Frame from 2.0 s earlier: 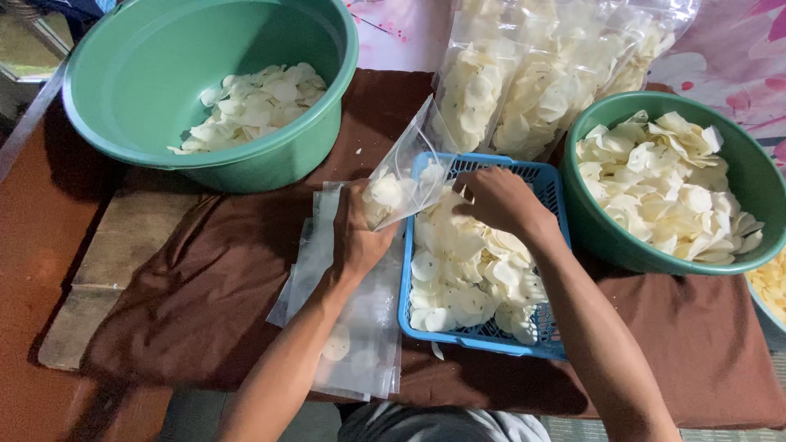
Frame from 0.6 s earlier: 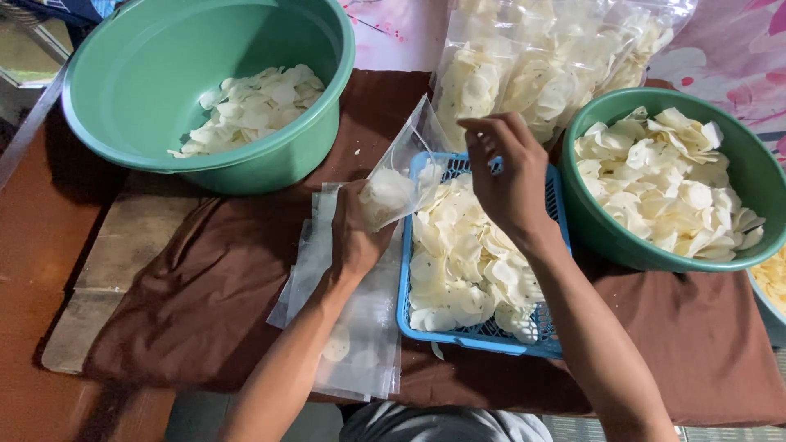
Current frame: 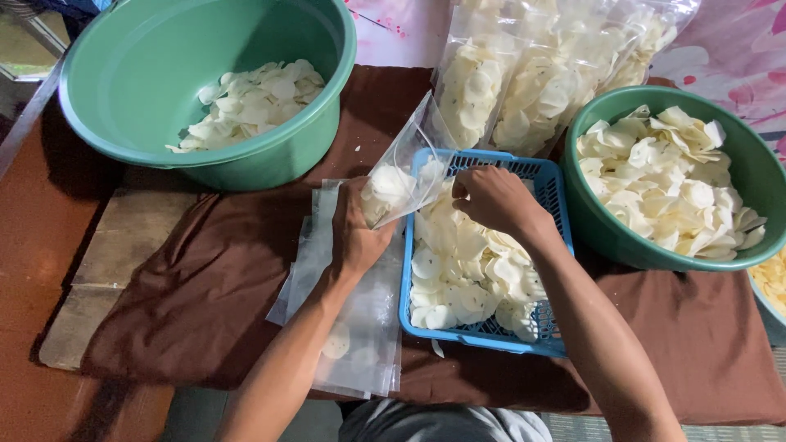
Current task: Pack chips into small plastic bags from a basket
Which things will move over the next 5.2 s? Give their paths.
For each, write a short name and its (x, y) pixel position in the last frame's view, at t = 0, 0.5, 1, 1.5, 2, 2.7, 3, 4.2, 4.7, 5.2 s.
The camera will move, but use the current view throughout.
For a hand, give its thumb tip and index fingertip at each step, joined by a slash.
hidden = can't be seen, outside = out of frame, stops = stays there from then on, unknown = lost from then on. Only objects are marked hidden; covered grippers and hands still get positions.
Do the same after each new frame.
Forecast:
clear plastic bag of chips: (403, 171) (403, 169) (399, 169) (383, 165) (396, 163) (406, 172) stops
right hand: (462, 204)/(463, 198) (486, 121)/(481, 114) (491, 128)/(464, 119) (466, 164)/(462, 164) (455, 211)/(448, 196) (461, 188)/(452, 186) (477, 137)/(487, 121) (451, 192)/(451, 186) (442, 218)/(446, 201) (503, 121)/(486, 114)

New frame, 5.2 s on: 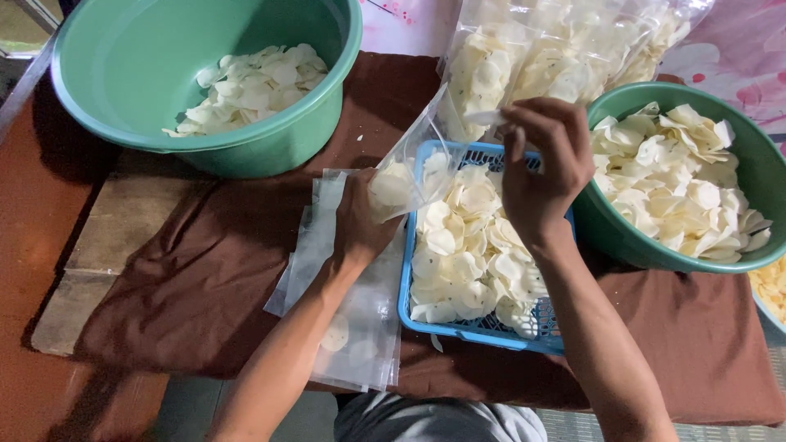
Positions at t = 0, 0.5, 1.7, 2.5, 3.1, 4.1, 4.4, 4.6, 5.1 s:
clear plastic bag of chips: (413, 166) (418, 171) (417, 170) (415, 168) (414, 169) (406, 157) stops
right hand: (515, 114)/(498, 106) (463, 181)/(464, 176) (482, 138)/(462, 132) (438, 220)/(448, 210) (516, 122)/(521, 92) (465, 135)/(458, 124) (437, 259)/(430, 214) (440, 298)/(425, 224) (459, 225)/(453, 192)

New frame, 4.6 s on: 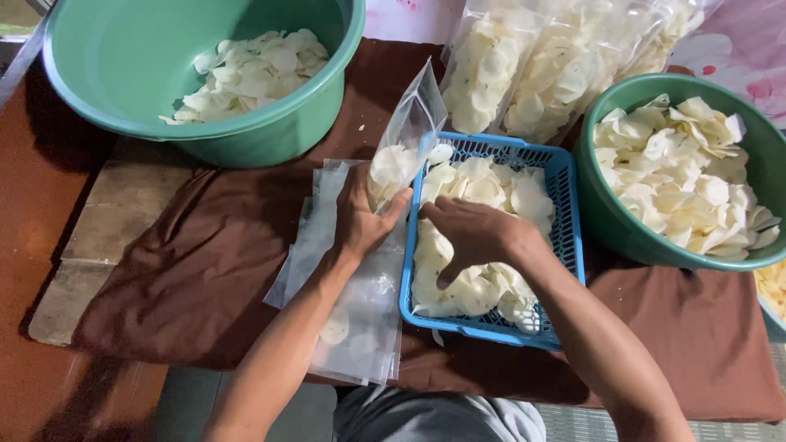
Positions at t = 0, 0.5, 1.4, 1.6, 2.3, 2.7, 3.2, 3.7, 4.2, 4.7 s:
clear plastic bag of chips: (405, 144) (406, 145) (417, 158) stops
right hand: (442, 291)/(428, 216) (462, 217)/(457, 184) (466, 212)/(467, 184) (458, 190)/(472, 165) (481, 127)/(479, 109) (456, 195)/(468, 192) (455, 215)/(459, 202) (457, 176)/(468, 171) (469, 118)/(486, 116) (463, 182)/(469, 176)

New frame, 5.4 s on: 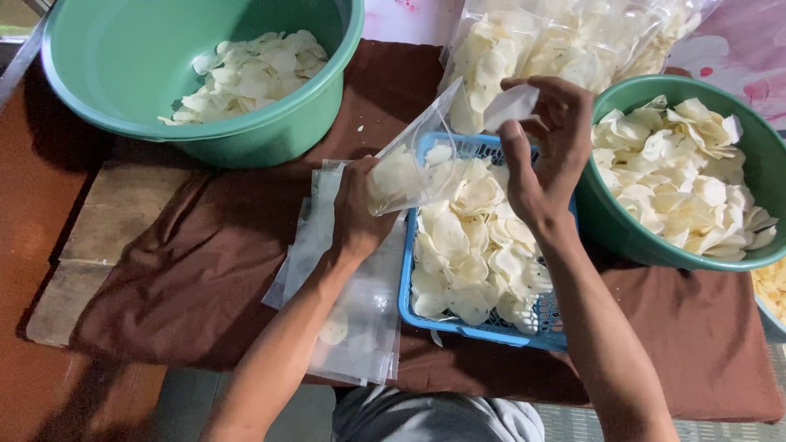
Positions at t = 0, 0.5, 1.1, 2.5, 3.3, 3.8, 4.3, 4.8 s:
clear plastic bag of chips: (416, 160) (415, 162) (377, 150) (401, 163) (403, 161) (402, 161) (402, 163) (384, 141)
left hand: (407, 204)/(381, 162) (399, 196)/(377, 156) (401, 191)/(361, 161) (389, 195)/(371, 158) (393, 189)/(374, 159) (386, 195)/(369, 157) (389, 195)/(373, 159) (401, 185)/(367, 152)
right hand: (507, 124)/(536, 83) (465, 136)/(462, 97) (455, 151)/(456, 147) (460, 141)/(433, 133) (450, 198)/(446, 192) (498, 121)/(498, 113) (467, 152)/(431, 131) (450, 172)/(439, 165)

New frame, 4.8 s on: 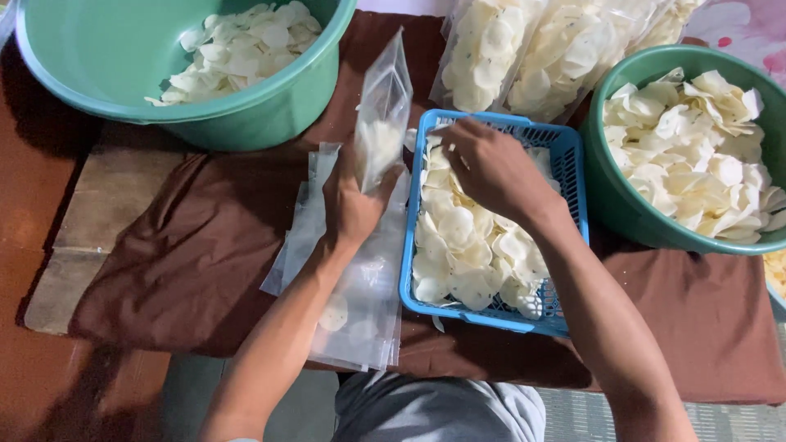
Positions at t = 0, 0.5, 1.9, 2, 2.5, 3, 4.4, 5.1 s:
clear plastic bag of chips: (382, 123) (385, 125) (393, 130) (393, 132) (392, 131) (400, 142) (404, 153) (405, 151)
left hand: (399, 169)/(364, 134) (400, 170)/(363, 137) (401, 172)/(367, 134) (401, 174)/(366, 136) (401, 172)/(367, 136) (395, 176)/(371, 141) (395, 180)/(373, 151) (394, 181)/(373, 150)
right hand: (451, 156)/(440, 149) (447, 177)/(443, 159) (463, 223)/(456, 202) (460, 222)/(459, 210) (482, 165)/(462, 167) (465, 159)/(468, 169) (469, 162)/(470, 138) (473, 143)/(474, 141)

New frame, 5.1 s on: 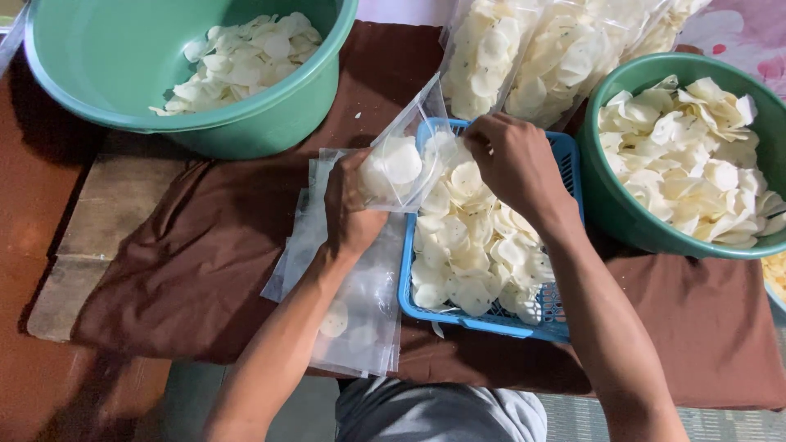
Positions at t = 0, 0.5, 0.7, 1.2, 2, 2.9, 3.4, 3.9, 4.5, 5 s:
clear plastic bag of chips: (404, 155) (400, 157) (400, 158) (400, 156) (393, 153) (409, 169) (415, 171) (409, 175) stops
thin white chip: hidden (459, 128) (445, 137) hidden hidden hidden hidden hidden hidden hidden
left hand: (394, 184)/(372, 154) (389, 187)/(372, 154) (390, 184)/(371, 156) (388, 184)/(371, 153) (391, 177)/(370, 151) (382, 189)/(377, 158) (390, 187)/(384, 158) (390, 188)/(381, 165) (391, 187)/(377, 165) (394, 209)/(378, 162)
right hand: (471, 146)/(472, 144) (499, 120)/(485, 116) (479, 125)/(449, 126) (489, 107)/(465, 96) (475, 155)/(480, 150) (505, 136)/(504, 143) (477, 134)/(478, 139) (478, 127)/(468, 135) (489, 136)/(464, 134) (516, 156)/(482, 124)

